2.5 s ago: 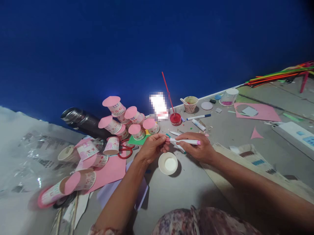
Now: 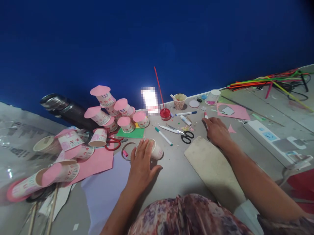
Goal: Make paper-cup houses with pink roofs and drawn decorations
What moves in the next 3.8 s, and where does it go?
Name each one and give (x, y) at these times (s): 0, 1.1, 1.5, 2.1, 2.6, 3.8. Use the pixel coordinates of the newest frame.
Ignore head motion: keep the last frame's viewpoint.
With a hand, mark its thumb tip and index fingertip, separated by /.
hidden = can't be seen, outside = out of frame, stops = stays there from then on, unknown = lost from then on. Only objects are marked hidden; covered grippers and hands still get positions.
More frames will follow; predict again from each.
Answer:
white paper cup with drawings: (156, 150) (156, 154) (156, 154) (156, 154) (156, 154) (153, 133)
white marker with pink end: (206, 117) (204, 124) stops
white marker with teal end: (164, 137) (162, 138) (165, 130) (197, 100) (182, 115) (181, 118)
teal marker cap: (157, 129) (155, 134) (154, 131) (154, 125) (153, 122) (153, 122)
left hand: (157, 161)/(153, 142) (142, 143)/(143, 135) (150, 132)/(152, 130) (135, 132)/(132, 146) (137, 159)/(142, 148) (146, 133)/(148, 134)
right hand: (210, 128)/(202, 120) (169, 141)/(169, 139) (171, 132)/(170, 132) (200, 98)/(200, 107) (181, 111)/(182, 115) (175, 116)/(175, 119)

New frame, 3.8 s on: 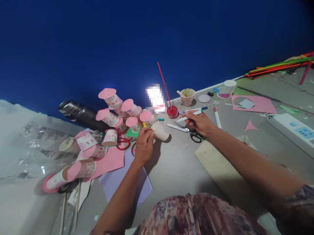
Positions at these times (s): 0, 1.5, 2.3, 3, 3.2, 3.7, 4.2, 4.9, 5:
white paper cup with drawings: (160, 132) (167, 144) (165, 137) (160, 135) stops
white marker with teal end: (189, 116) (172, 149) (170, 136) (176, 146) (175, 145) (174, 147) (176, 144) stops
left hand: (153, 133)/(156, 133) (155, 138)/(168, 156) (163, 153)/(160, 130) (160, 149)/(155, 129) (161, 150)/(156, 129) (161, 151)/(156, 129) (160, 150)/(155, 129) stops
right hand: (182, 114)/(183, 117) (173, 157)/(160, 133) (171, 155)/(163, 125) (173, 142)/(173, 142) (173, 141)/(172, 142) (171, 144)/(171, 144) (172, 141)/(173, 141) stops

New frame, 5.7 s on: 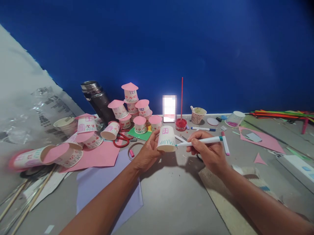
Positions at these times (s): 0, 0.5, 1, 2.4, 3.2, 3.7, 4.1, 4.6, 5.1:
white paper cup with drawings: (166, 139) (170, 143) (173, 147) (170, 142) (171, 141) (170, 140) (169, 140) (168, 140) (174, 145)
white marker with teal end: (200, 142) (186, 141) (185, 143) (196, 144) (197, 141) (199, 140) (200, 139) (201, 137) (202, 140)
left hand: (168, 155)/(164, 129) (173, 160)/(170, 130) (172, 160)/(172, 135) (171, 156)/(167, 133) (171, 156)/(167, 133) (169, 155)/(165, 132) (170, 155)/(165, 131) (168, 155)/(165, 131) (173, 159)/(170, 136)
right hand: (191, 137)/(188, 143) (174, 156)/(177, 128) (176, 160)/(175, 131) (184, 146)/(182, 147) (186, 143)/(184, 145) (187, 141)/(186, 144) (188, 139)/(187, 143) (190, 136)/(188, 141) (189, 139)/(189, 144)

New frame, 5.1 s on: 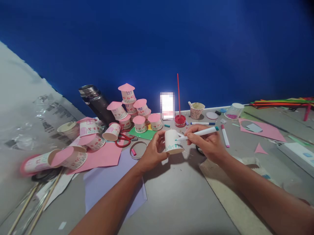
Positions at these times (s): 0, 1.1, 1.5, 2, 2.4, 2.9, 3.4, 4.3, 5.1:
white marker with teal end: (198, 134) (183, 133) (180, 139) (198, 129) (193, 139) (193, 140) (195, 136) (196, 135) (197, 131)
right hand: (186, 134)/(186, 139) (176, 152)/(175, 125) (177, 159)/(171, 130) (188, 130)/(184, 132) (183, 141)/(182, 143) (183, 142)/(183, 145) (185, 138)/(185, 142) (186, 134)/(186, 139) (187, 130)/(187, 135)

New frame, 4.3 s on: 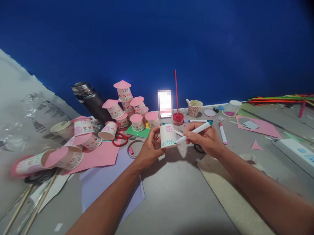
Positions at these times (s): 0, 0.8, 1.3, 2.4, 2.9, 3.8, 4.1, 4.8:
white paper cup with drawings: (168, 136) (169, 137) (170, 140) (170, 141) (171, 138) (150, 133) (159, 139) (173, 143)
white marker with teal end: (194, 133) (195, 129) (191, 137) (190, 138) (196, 126) (190, 130) (188, 134) (192, 131)
left hand: (170, 150)/(163, 129) (171, 150)/(164, 130) (168, 152)/(167, 131) (170, 154)/(169, 134) (169, 149)/(166, 128) (146, 133)/(164, 134) (149, 135)/(166, 137) (170, 151)/(174, 140)
right hand: (183, 132)/(184, 137) (185, 128)/(185, 133) (179, 139)/(182, 143) (179, 140)/(182, 144) (186, 124)/(186, 129) (183, 130)/(180, 129) (181, 133)/(177, 130) (185, 130)/(181, 127)

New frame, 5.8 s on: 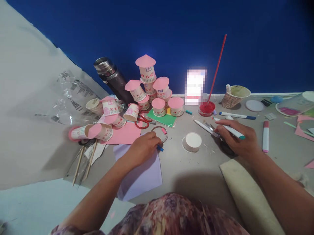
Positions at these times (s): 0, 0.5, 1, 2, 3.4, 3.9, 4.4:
white paper cup with drawings: (192, 142) (192, 142) (192, 142) (192, 142) (192, 142) (194, 137) (186, 126)
white marker with teal end: (231, 129) (236, 126) (215, 162) (220, 127) (205, 133) stops
blue marker cap: (160, 149) (165, 149) (179, 148) (201, 117) (195, 122) stops
left hand: (153, 144)/(160, 147) (159, 152)/(165, 150) (179, 147)/(177, 146) (178, 138)/(174, 140) (185, 160)/(184, 143) (189, 148)/(195, 127) (185, 137)/(178, 116)
right hand: (218, 128)/(214, 125) (238, 118)/(222, 125) (206, 163)/(201, 161) (216, 129)/(210, 125) (215, 127)/(211, 128) (214, 127)/(209, 128) (222, 119)/(217, 119)

